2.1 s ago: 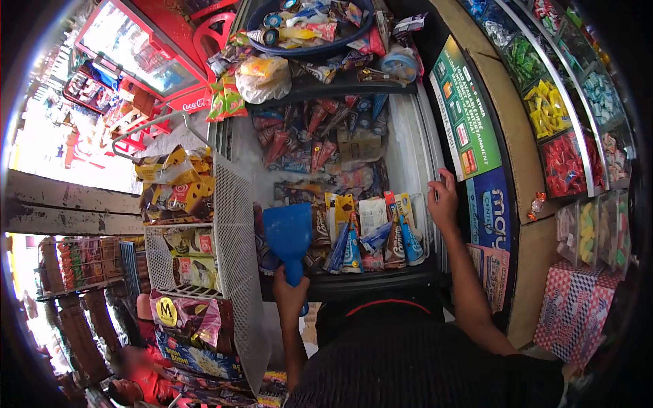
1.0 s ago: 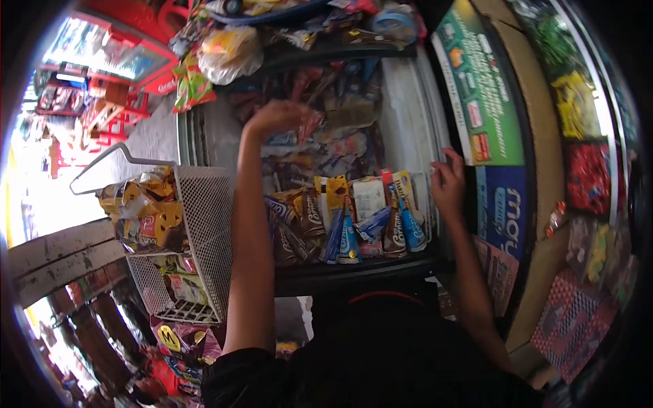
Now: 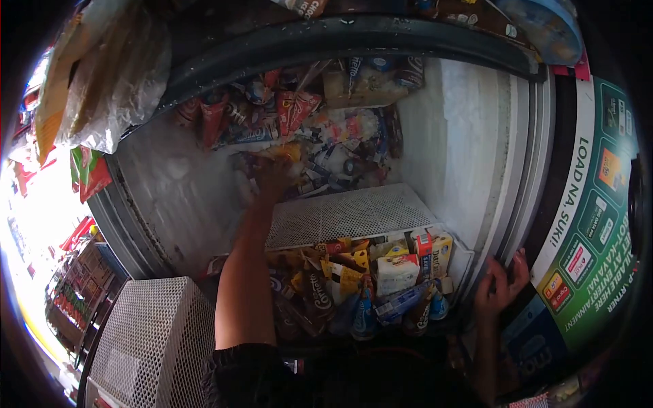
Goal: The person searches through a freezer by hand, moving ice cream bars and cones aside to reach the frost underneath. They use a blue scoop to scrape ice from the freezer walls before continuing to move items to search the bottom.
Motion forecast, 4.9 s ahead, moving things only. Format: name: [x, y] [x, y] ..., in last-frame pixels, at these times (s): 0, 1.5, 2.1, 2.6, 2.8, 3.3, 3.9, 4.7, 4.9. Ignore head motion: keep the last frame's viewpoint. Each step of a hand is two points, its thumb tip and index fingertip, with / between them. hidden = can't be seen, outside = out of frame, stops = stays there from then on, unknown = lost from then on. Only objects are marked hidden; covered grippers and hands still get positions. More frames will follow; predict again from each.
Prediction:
left hand: [287, 172]/[289, 159] [309, 167]/[314, 159] [320, 160]/[327, 150] [360, 181]/[368, 166] [344, 182]/[352, 172] [393, 131]/[403, 124] [382, 174]/[388, 172] [390, 137]/[396, 130] [396, 162]/[401, 155]

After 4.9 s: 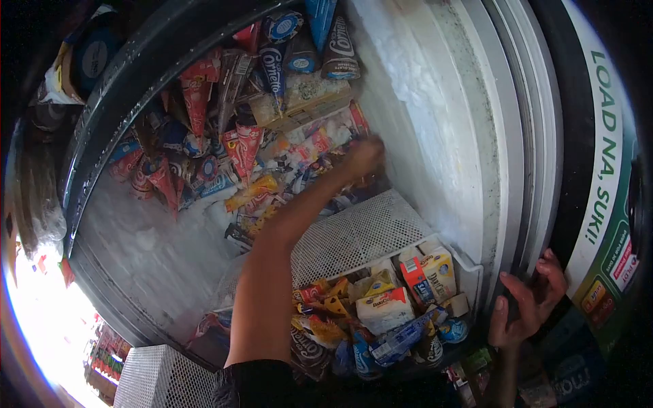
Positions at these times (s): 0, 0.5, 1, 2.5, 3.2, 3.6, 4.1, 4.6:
pink wrapped ice cream bar: [358, 118] [354, 112] [360, 172] [354, 145] stops
left hand: [375, 168]/[380, 158] [365, 112]/[352, 98] [357, 179]/[355, 174] [332, 162]/[333, 157] [341, 162]/[351, 149] [316, 148]/[316, 136] [320, 154]/[320, 151] [341, 137]/[346, 117]

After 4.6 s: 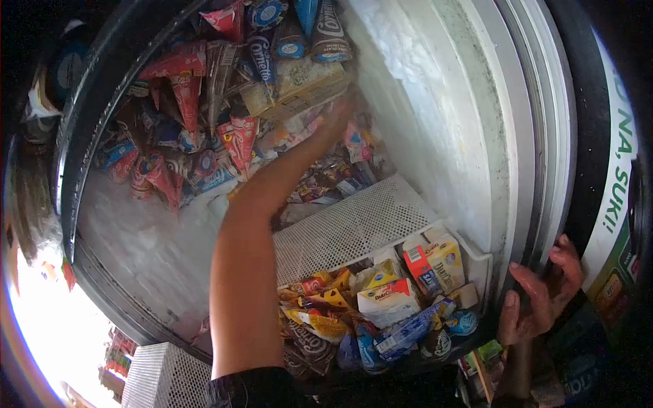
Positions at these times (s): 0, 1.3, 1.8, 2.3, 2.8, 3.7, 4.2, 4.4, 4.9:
pink wrapped ice cream bar: [355, 139] [355, 139] [355, 139] [356, 155] [321, 139] [341, 136] [343, 138] [344, 138] [306, 124]
left hand: [342, 123]/[346, 103] [325, 113]/[340, 105] [336, 135]/[347, 127] [350, 141]/[348, 135] [327, 132]/[327, 122] [322, 133]/[326, 131] [328, 132]/[330, 131] [331, 133]/[333, 131] [316, 154]/[316, 146]
right hand: [517, 293]/[521, 271] [523, 289]/[523, 271] [522, 294]/[524, 272] [522, 295]/[525, 273] [521, 296]/[524, 275] [516, 298]/[524, 276] [518, 305]/[527, 282] [521, 308]/[529, 282] [522, 307]/[528, 291]

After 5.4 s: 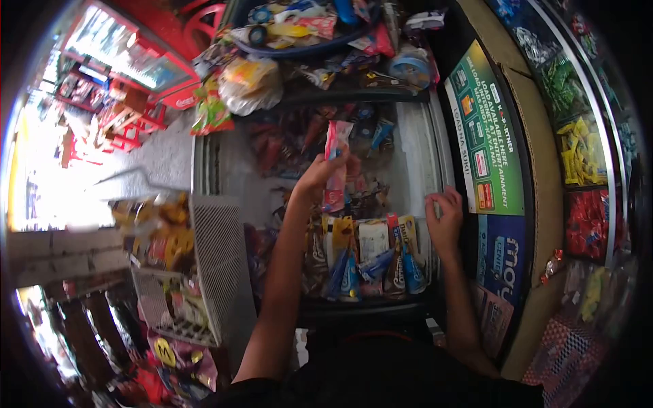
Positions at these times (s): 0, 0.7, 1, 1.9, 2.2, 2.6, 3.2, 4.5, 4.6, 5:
pink wrapped ice cream bar: [336, 165] [292, 231] [299, 246] [343, 39] outside [327, 25] stops
left hand: [350, 155]/[354, 168] [264, 271]/[268, 262] [271, 299]/[274, 286] [289, 302]/[288, 294] [288, 299]/[288, 293] [291, 296]/[288, 286] [290, 292]/[285, 284] [288, 287]/[285, 281] stops
right hand: [432, 202]/[433, 200] [312, 290]/[309, 276] [312, 307]/[309, 291] [362, 62]/[354, 68] [324, 9]/[319, 21] [364, 194]/[366, 198] [355, 175]/[353, 178] [355, 179]/[362, 174] stops

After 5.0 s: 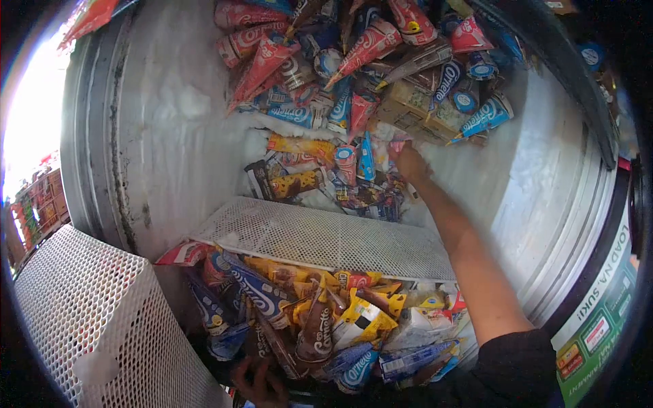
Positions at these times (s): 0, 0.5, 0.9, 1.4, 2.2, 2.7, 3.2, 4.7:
light blue ice cream cone: [366, 159] [366, 159] [335, 182] [332, 174] [309, 196] [354, 151] hidden hidden
red ice cream cone: [347, 163] [347, 163] [347, 163] [347, 163] [340, 160] [333, 156] hidden hidden
left hand: [273, 371]/[267, 358] [273, 375]/[264, 360] [274, 376]/[266, 361] [274, 374]/[264, 360] [268, 374]/[263, 359] [268, 377]/[264, 366] [271, 384]/[264, 373] [263, 376]/[267, 366]
right hand: [391, 149]/[405, 146] [358, 150]/[363, 134] [361, 192]/[349, 187] [342, 188]/[341, 167] [323, 198]/[319, 190] [340, 171]/[341, 138] unknown

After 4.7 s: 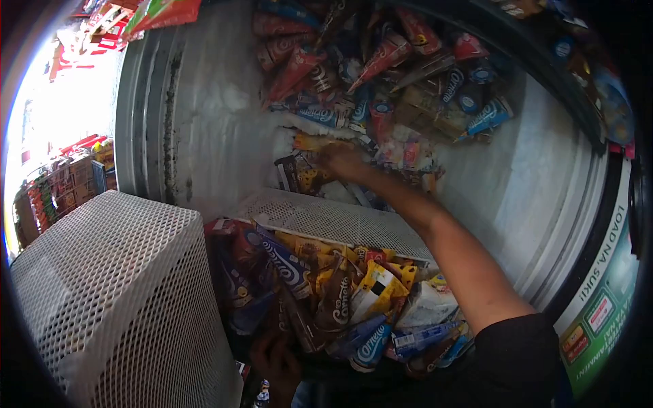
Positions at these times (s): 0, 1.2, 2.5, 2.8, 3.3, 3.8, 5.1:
red ice cream cone: [382, 119] [382, 119] [382, 119] [380, 116] [457, 174] hidden hidden
left hand: [280, 348]/[285, 337] [282, 352]/[282, 342] [283, 348]/[282, 339] [283, 345]/[284, 336] [282, 356]/[282, 349] [281, 358]/[280, 352] [286, 346]/[283, 333]
right hand: [325, 169]/[317, 157] [355, 195]/[332, 158] [368, 151]/[373, 138] [368, 126]/[384, 117] [430, 191]/[428, 168] unknown

